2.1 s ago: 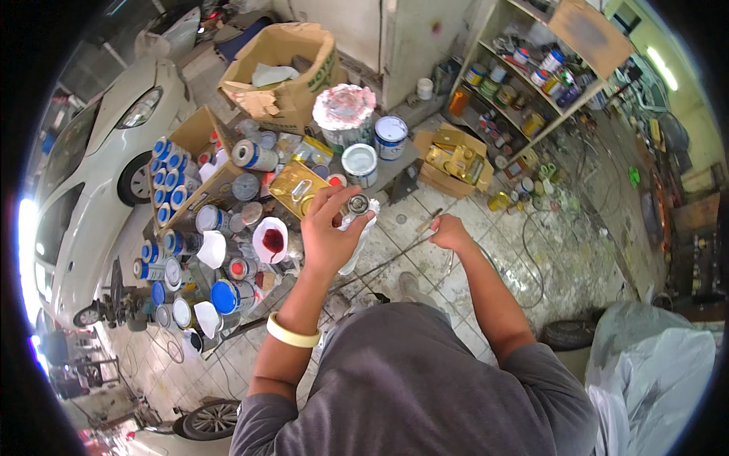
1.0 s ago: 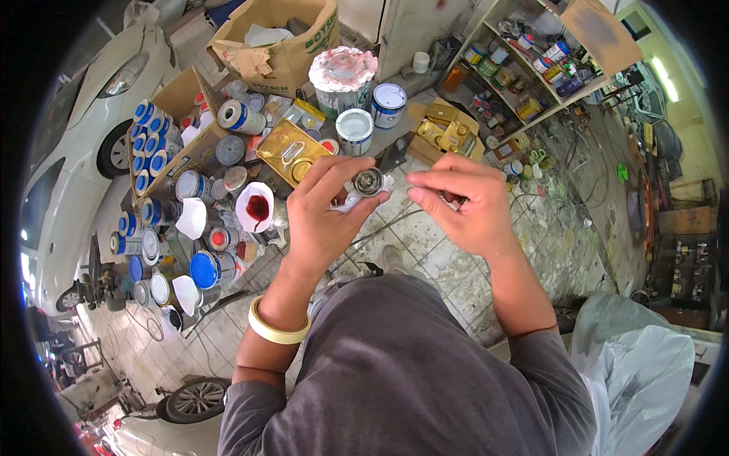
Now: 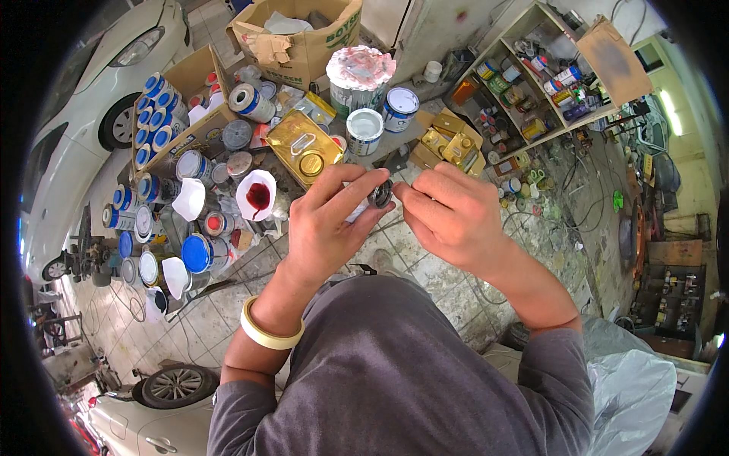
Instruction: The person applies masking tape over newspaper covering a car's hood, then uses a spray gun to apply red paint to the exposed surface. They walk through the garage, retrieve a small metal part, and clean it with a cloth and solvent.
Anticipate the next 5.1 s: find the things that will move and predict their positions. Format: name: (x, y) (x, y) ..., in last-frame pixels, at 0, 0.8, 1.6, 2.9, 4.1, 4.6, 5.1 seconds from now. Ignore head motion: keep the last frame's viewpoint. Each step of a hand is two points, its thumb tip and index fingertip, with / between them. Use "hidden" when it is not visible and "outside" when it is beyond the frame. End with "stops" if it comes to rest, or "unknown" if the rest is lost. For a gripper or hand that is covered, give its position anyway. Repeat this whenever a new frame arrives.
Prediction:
round metal spray gun air cap: (382, 193) (375, 194) (368, 190) (358, 198) (362, 202) stops
white cleaning cloth: (357, 212) (351, 210) (359, 231) (356, 242) (361, 246) (363, 253) (360, 255)
left hand: (377, 207)/(386, 173) (370, 209)/(377, 173) (375, 212)/(367, 170) (369, 221)/(360, 175) (378, 228)/(365, 182) (381, 236)/(367, 186) (379, 236)/(366, 185)
right hand: (412, 208)/(403, 198) (392, 219)/(391, 210) (393, 211)/(386, 197) (386, 216)/(378, 203) (398, 221)/(391, 209) (388, 229)/(383, 214) (386, 229)/(381, 214)

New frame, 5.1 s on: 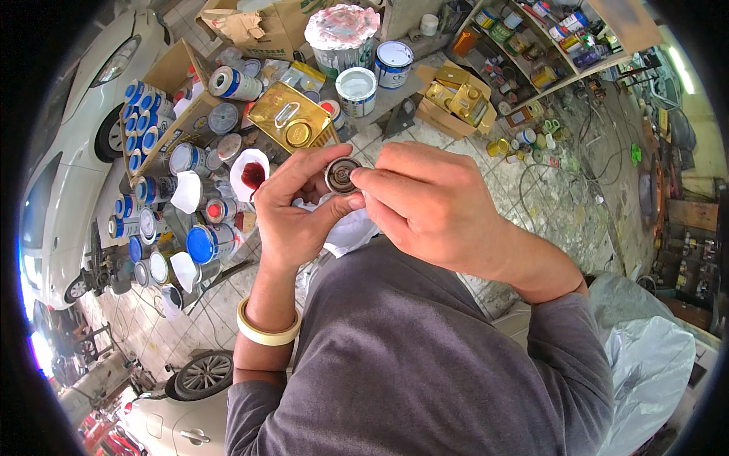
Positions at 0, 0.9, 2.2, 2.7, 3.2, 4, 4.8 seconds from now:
white cleaning cloth: (349, 229) (356, 207) (319, 199) (318, 200) (319, 203) (312, 208) (314, 213)
left hand: (369, 205)/(345, 149) (361, 192)/(353, 145) (363, 189)/(348, 146) (359, 190)/(345, 146) (358, 192)/(345, 150) (350, 198)/(338, 155) (356, 194)/(326, 157)
right hand: (372, 197)/(360, 181) (398, 185)/(390, 175) (391, 206)/(397, 195) (392, 198)/(379, 180) (390, 199)/(378, 182) (383, 207)/(372, 194) (385, 201)/(371, 190)

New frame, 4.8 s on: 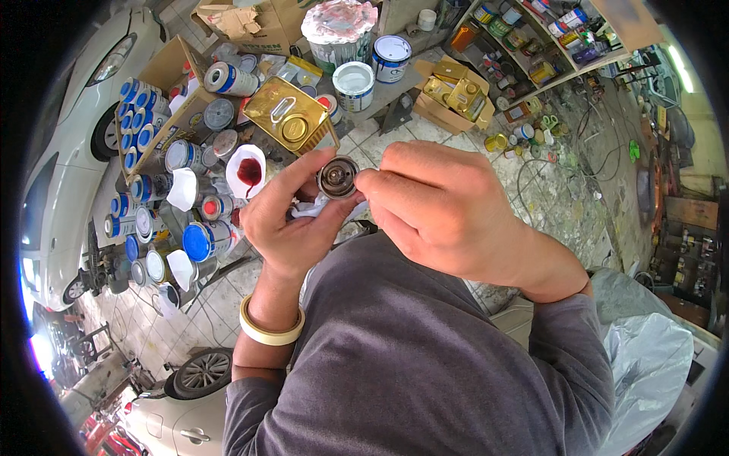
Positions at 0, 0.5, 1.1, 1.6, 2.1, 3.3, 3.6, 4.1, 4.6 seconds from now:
round metal spray gun air cap: (338, 177) (341, 184) (347, 173) (344, 174) (346, 174) (342, 185) (350, 191) (388, 161) (387, 157)
white cleaning cloth: (311, 209) (311, 213) (316, 204) (313, 205) (314, 206) (310, 216) (322, 215) (374, 243) (371, 243)
left hand: (353, 189)/(323, 151) (359, 194)/(327, 156) (346, 188)/(336, 150) (356, 189)/(334, 146) (355, 191)/(334, 148) (352, 198)/(330, 159) (362, 203)/(340, 162) (413, 188)/(390, 131) (405, 173)/(381, 125)
right hand: (384, 196)/(369, 185) (390, 200)/(377, 184) (385, 200)/(374, 187) (386, 190)/(368, 175) (386, 211)/(385, 197) (382, 205)/(367, 194) (370, 191)/(362, 183) (405, 167)/(394, 168) (414, 153)/(396, 148)

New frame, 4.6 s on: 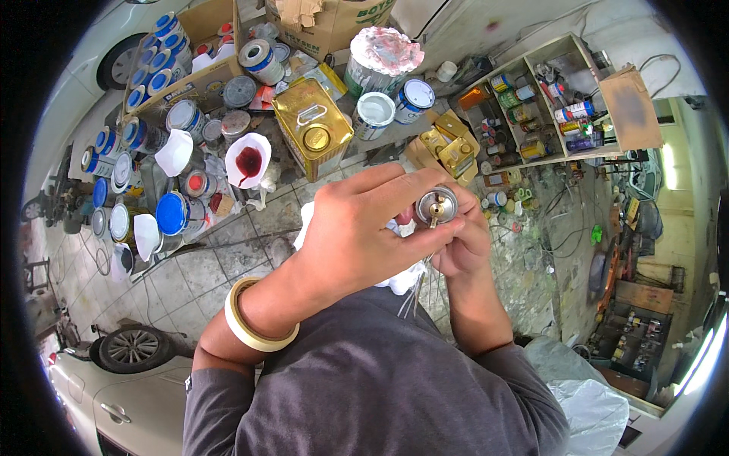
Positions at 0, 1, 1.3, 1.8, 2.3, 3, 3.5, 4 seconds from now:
round metal spray gun air cap: (436, 206) (410, 201) (410, 200) (407, 199) (414, 208) (413, 218) (406, 215) (408, 210)
white cleaning cloth: (401, 274) (384, 223) (284, 216) (386, 219) (412, 256) (407, 272) (403, 269) (405, 264)
bunch of thin metal cleaning needles: (417, 287) (431, 209) (428, 206) (430, 206) (434, 215) (433, 226) (426, 234) (426, 229)
left hand: (443, 223)/(445, 180) (409, 216)/(413, 170) (403, 212)/(412, 172) (410, 209)/(414, 173) (413, 216)/(422, 181) (406, 227)/(416, 192) (415, 227)/(411, 188) (415, 222)/(413, 184)
right hand: (443, 205)/(430, 196) (446, 222)/(446, 208) (439, 223)/(445, 210) (436, 221)/(442, 209) (442, 231)/(451, 220) (442, 240)/(450, 232) (437, 246)/(445, 236) (436, 239)/(445, 232)

